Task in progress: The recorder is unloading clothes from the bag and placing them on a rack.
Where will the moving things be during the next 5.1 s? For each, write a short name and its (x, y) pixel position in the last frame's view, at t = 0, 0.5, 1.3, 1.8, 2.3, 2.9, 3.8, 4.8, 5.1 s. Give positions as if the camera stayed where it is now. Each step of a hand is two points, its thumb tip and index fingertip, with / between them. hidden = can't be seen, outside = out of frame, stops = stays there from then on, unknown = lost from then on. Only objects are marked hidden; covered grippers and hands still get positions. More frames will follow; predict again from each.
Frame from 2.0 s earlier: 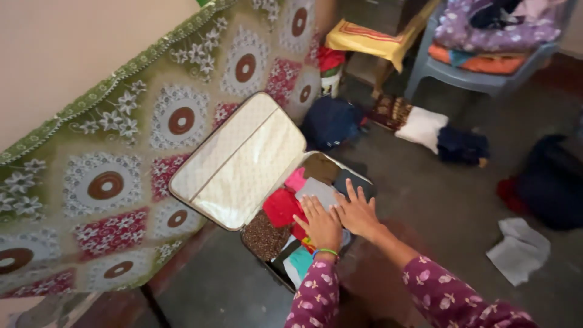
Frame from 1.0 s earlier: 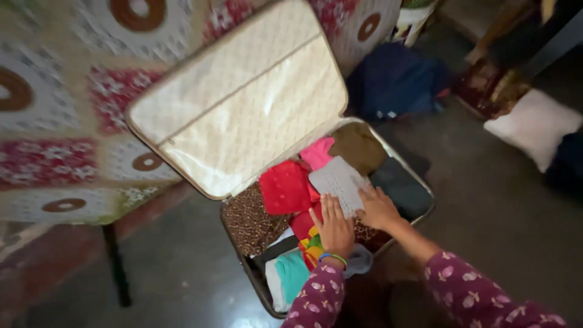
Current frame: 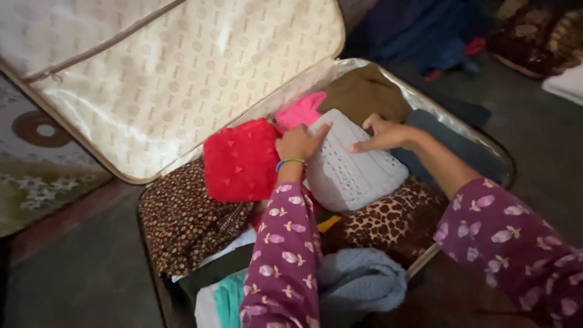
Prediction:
light grey knitted sweater: (353, 162) (356, 166) (358, 142) (351, 143) (339, 141) (327, 99) hidden hidden hidden
left hand: (331, 126)/(309, 136) (335, 130)/(307, 136) (286, 113)/(284, 106) (278, 120)/(306, 113) (305, 133)/(309, 120) (253, 90)/(264, 76) unknown
right hand: (352, 151)/(367, 127) (355, 156)/(360, 147) (387, 125)/(368, 122) (377, 107)/(357, 103) (370, 112)/(348, 112) (382, 54)/(343, 86) unknown

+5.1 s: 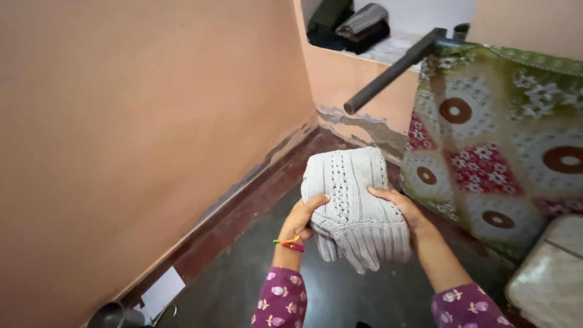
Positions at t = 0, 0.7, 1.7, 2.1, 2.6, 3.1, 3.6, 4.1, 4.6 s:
light grey knitted sweater: (353, 207) (274, 129) (281, 40) (280, 26) (294, 14) (292, 28) (295, 28) (291, 22) (291, 22)
left hand: (326, 197)/(331, 185) (262, 129)/(270, 127) (279, 46)/(286, 50) (280, 29)/(290, 35) (302, 16)/(302, 27) (300, 33)/(298, 22) (300, 35)/(306, 25) (298, 31)/(302, 29) (302, 23)/(303, 17)
right hand: (370, 191)/(359, 183) (292, 122)/(291, 119) (297, 34)/(306, 43) (295, 21)/(314, 33) (306, 2)/(325, 13) (302, 31)/(310, 23) (302, 31)/(310, 25) (297, 31)/(303, 28) (302, 27)/(309, 24)

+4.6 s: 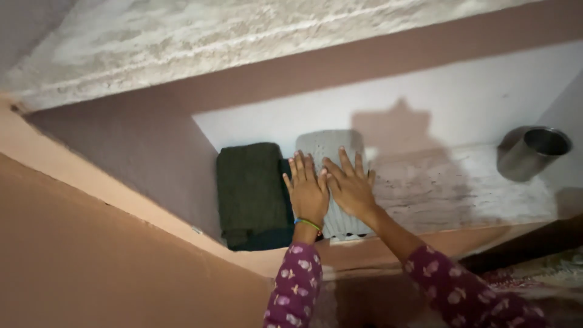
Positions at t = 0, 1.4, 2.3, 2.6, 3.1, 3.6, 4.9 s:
left hand: (323, 171)/(307, 156) outside/(549, 302) outside outside outside outside unknown
right hand: (328, 178)/(326, 161) outside outside outside outside outside unknown

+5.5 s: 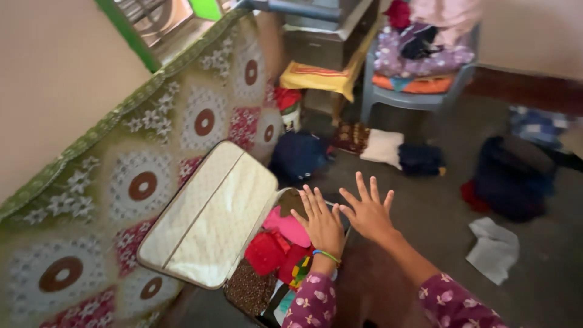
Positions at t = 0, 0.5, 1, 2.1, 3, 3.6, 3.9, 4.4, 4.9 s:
dark teal folded garment: (324, 230) (324, 230) (324, 230) (327, 243) (329, 239) (332, 236) (330, 237) (332, 242) (328, 244)
left hand: (335, 203)/(313, 188) (324, 217)/(305, 203) (320, 240)/(304, 229) (310, 235)/(301, 229) (322, 243)/(303, 228) (330, 253)/(319, 237) (326, 245)/(320, 239) (317, 242)/(317, 240) (298, 235)/(312, 233)
right hand: (341, 209)/(342, 190) (329, 222)/(328, 204) (325, 241)/(319, 225) (323, 253)/(320, 225) (323, 230)/(319, 217) (325, 229)/(320, 216) (325, 234)/(321, 220) (328, 243)/(329, 228) (324, 247)/(327, 225)

